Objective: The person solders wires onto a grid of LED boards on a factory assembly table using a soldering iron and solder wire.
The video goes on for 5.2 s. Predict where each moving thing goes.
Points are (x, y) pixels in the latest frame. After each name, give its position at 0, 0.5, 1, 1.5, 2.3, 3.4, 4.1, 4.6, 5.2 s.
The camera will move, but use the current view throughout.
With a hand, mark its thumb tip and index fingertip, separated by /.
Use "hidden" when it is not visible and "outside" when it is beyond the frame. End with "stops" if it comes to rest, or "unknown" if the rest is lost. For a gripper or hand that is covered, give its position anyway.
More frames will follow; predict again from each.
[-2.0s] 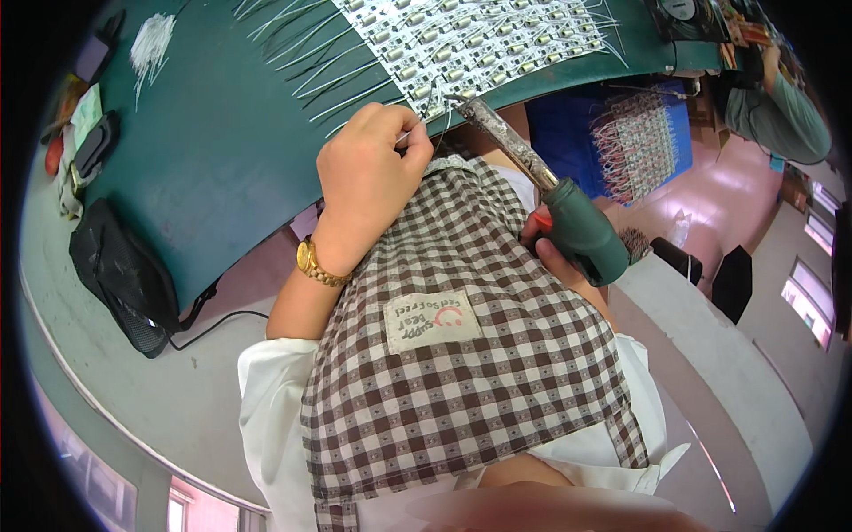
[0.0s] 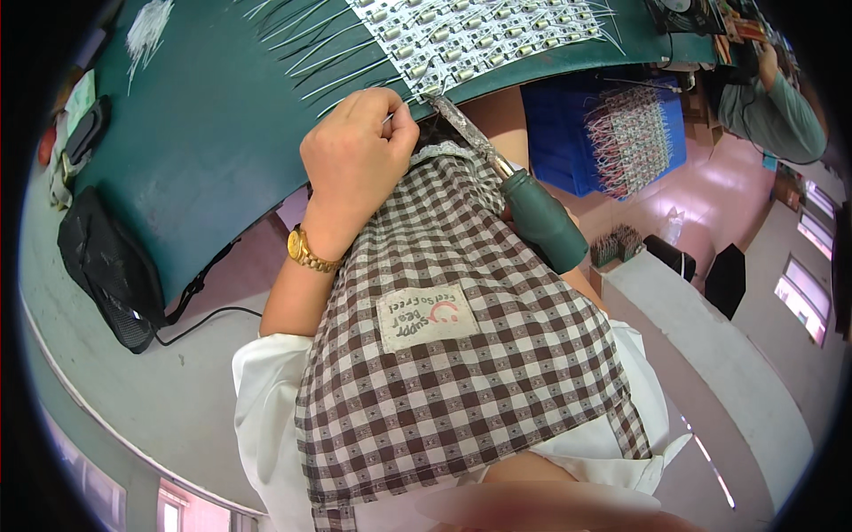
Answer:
green soldering gun: (524, 194) (524, 187) (549, 203) (568, 200) (617, 34) (597, 57) (581, 40) (582, 51) (577, 36)
white wire: (393, 114) (394, 109) (405, 108) (393, 113) (413, 107) (378, 174) (333, 202) stops
left hand: (400, 108)/(396, 113) (400, 102)/(398, 105) (410, 101)/(407, 108) (402, 106)/(399, 111) (414, 93)/(422, 85) (358, 161)/(371, 148) unknown
right hand: (506, 222)/(509, 199) (509, 223)/(509, 199) (513, 222)/(515, 207) (527, 223)/(525, 203) (586, 56)/(565, 25) (551, 70)/(539, 32) (537, 72)/(529, 38) (543, 69)/(532, 34) (531, 68)/(520, 34)

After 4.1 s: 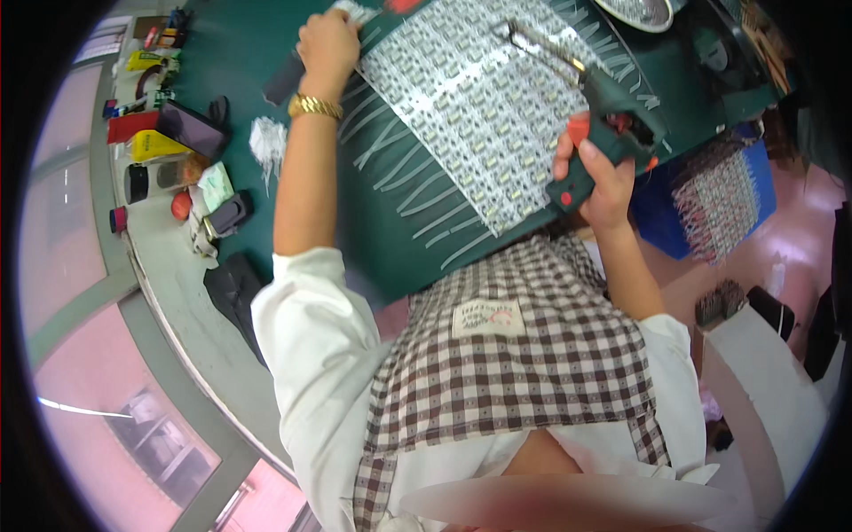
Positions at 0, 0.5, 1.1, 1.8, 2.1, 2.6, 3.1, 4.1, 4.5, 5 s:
green soldering gun: (608, 109) (611, 119) (604, 107) (592, 118) (581, 130) (625, 138) (554, 101) (532, 118) (528, 119) (551, 114)
small bunch of red wires: hidden hidden hidden outside outside (317, 67) (380, 100) (391, 92) stops
left hand: (352, 25)/(339, 20) (331, 16)/(331, 12) (336, 17)/(330, 15) outside outside (331, 66)/(330, 60) (383, 101)/(387, 86) (396, 96)/(393, 88) (400, 93)/(395, 87) (400, 90)/(396, 84)
right hand: (583, 146)/(574, 120) (586, 143)/(574, 116) (577, 145)/(566, 118) (558, 166)/(551, 133) (547, 178)/(544, 144) (582, 181)/(582, 145) (538, 172)/(528, 135) (522, 187)/(516, 152) (518, 190)/(521, 178) (524, 187)/(527, 169)

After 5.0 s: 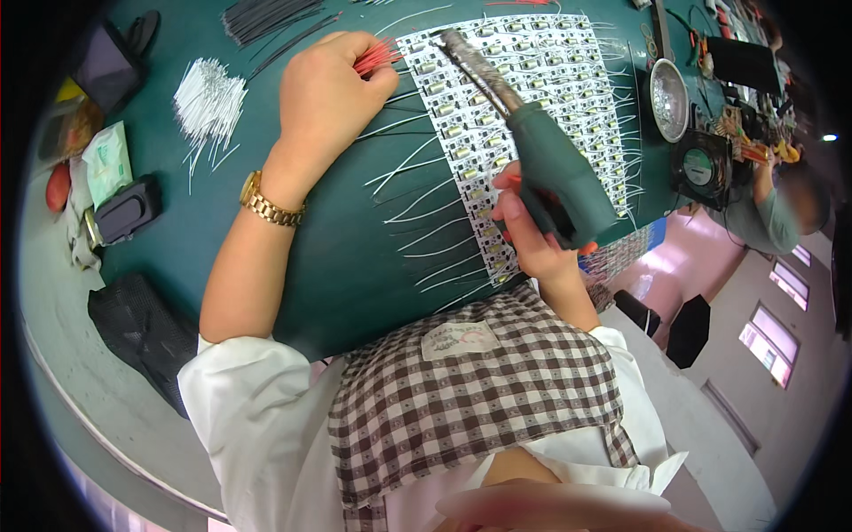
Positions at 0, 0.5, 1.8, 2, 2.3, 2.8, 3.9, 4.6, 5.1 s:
green soldering gun: (537, 137) (676, 132) (497, 94) (492, 95) (486, 98) (492, 101) (573, 113) (567, 127) (526, 130)
small bunch of red wires: (373, 59) (354, 55) (355, 39) (356, 43) (360, 45) hidden (363, 48) outside (369, 72)
left hand: (382, 67)/(377, 59) (362, 62)/(354, 60) (371, 48)/(357, 49) stops
right hand: (492, 200)/(497, 183) (619, 182)/(637, 135) (488, 161)/(477, 132) (483, 162)/(475, 140) (479, 164)/(473, 147) (482, 170)/(474, 147) (546, 188)/(531, 132) (545, 187)/(534, 147) (511, 198)/(497, 159)

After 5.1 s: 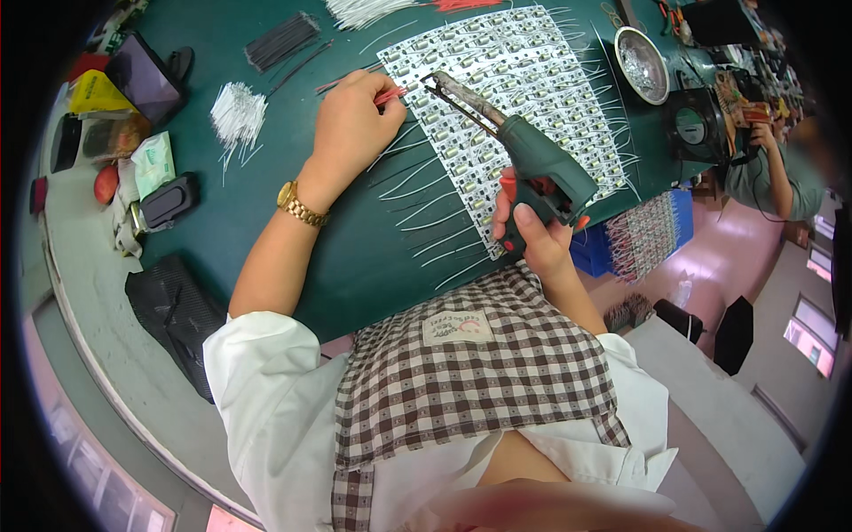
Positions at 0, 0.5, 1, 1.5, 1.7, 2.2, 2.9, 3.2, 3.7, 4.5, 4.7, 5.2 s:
green soldering gun: (527, 146) (514, 143) (497, 142) (496, 141) (522, 144) (521, 152) (505, 156) (503, 156) (508, 156) (544, 166) (527, 168) (497, 172)
small bunch of red wires: (386, 96) (383, 97) (384, 98) (385, 98) (385, 98) (367, 95) (383, 116) (388, 115) (390, 114) (305, 85) (378, 113) (384, 125)
right hand: (513, 210)/(502, 174) (505, 207)/(494, 173) (494, 203)/(487, 182) (495, 202)/(485, 181) (508, 209)/(499, 174) (515, 218)/(504, 176) (501, 220)/(492, 186) (502, 218)/(494, 193) (504, 219)/(497, 207) (536, 229)/(522, 184) (521, 232)/(507, 189) (495, 233)/(490, 221)

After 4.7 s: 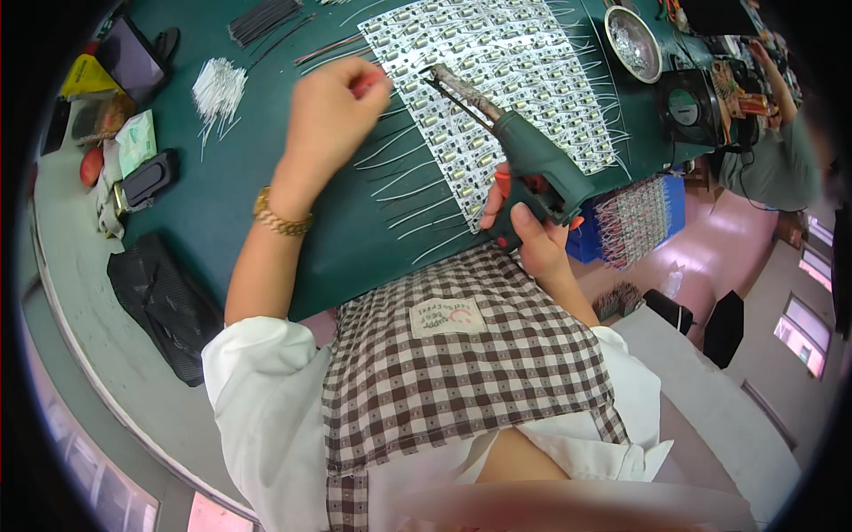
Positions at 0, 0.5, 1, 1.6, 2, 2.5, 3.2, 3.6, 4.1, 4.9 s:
green soldering gun: (522, 142) (489, 147) (481, 148) (514, 149) (518, 155) (516, 161) (497, 160) (496, 163) (492, 167) (487, 169)
small bunch of red wires: (363, 84) (370, 98) (372, 97) (369, 96) (370, 90) (352, 83) (377, 109) stops
left hand: (382, 83)/(376, 80) (384, 98)/(375, 97) (382, 97)/(373, 96) (382, 98)/(376, 98) (381, 94)/(377, 91) (371, 88)/(367, 83) (393, 108)/(387, 108) (392, 111)/(385, 109) stops
right hand: (515, 210)/(500, 165) (487, 211)/(482, 198) (480, 213)/(477, 195) (510, 213)/(499, 172) (508, 217)/(496, 177) (507, 218)/(495, 180) (493, 217)/(483, 194) (490, 218)/(480, 202) (483, 225)/(476, 195) (479, 226)/(476, 193)

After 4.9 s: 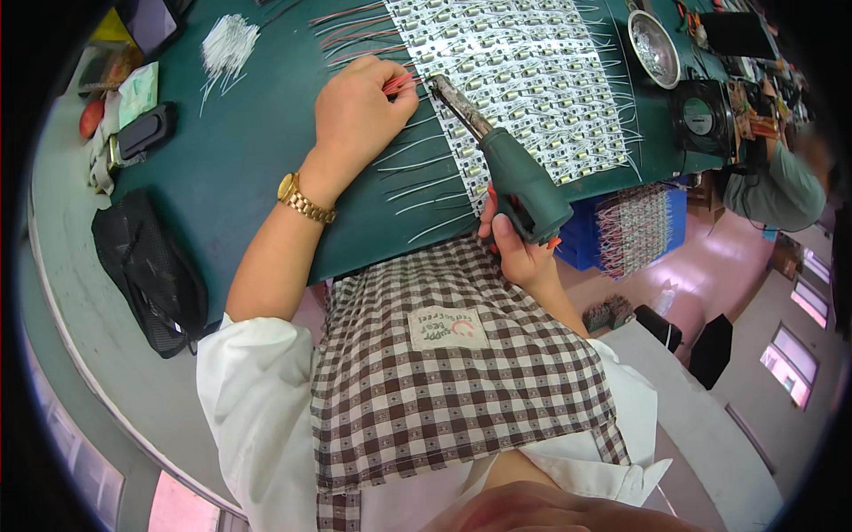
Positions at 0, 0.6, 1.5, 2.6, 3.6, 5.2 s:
green soldering gun: (507, 160) (539, 170) (712, 134) (595, 169) (530, 195) (531, 197)
small bunch of red wires: (397, 85) (397, 87) (361, 61) (398, 111) (400, 108) (404, 104)
left hand: (406, 86)/(398, 81) (407, 89)/(403, 84) (355, 57)/(350, 58) (408, 110)/(405, 105) (413, 109)/(408, 108) (411, 108)/(406, 100)
right hand: (491, 221)/(492, 184) (514, 226)/(508, 185) (676, 135)/(683, 128) (617, 212)/(603, 184) (501, 242)/(501, 203) (502, 244)/(509, 205)

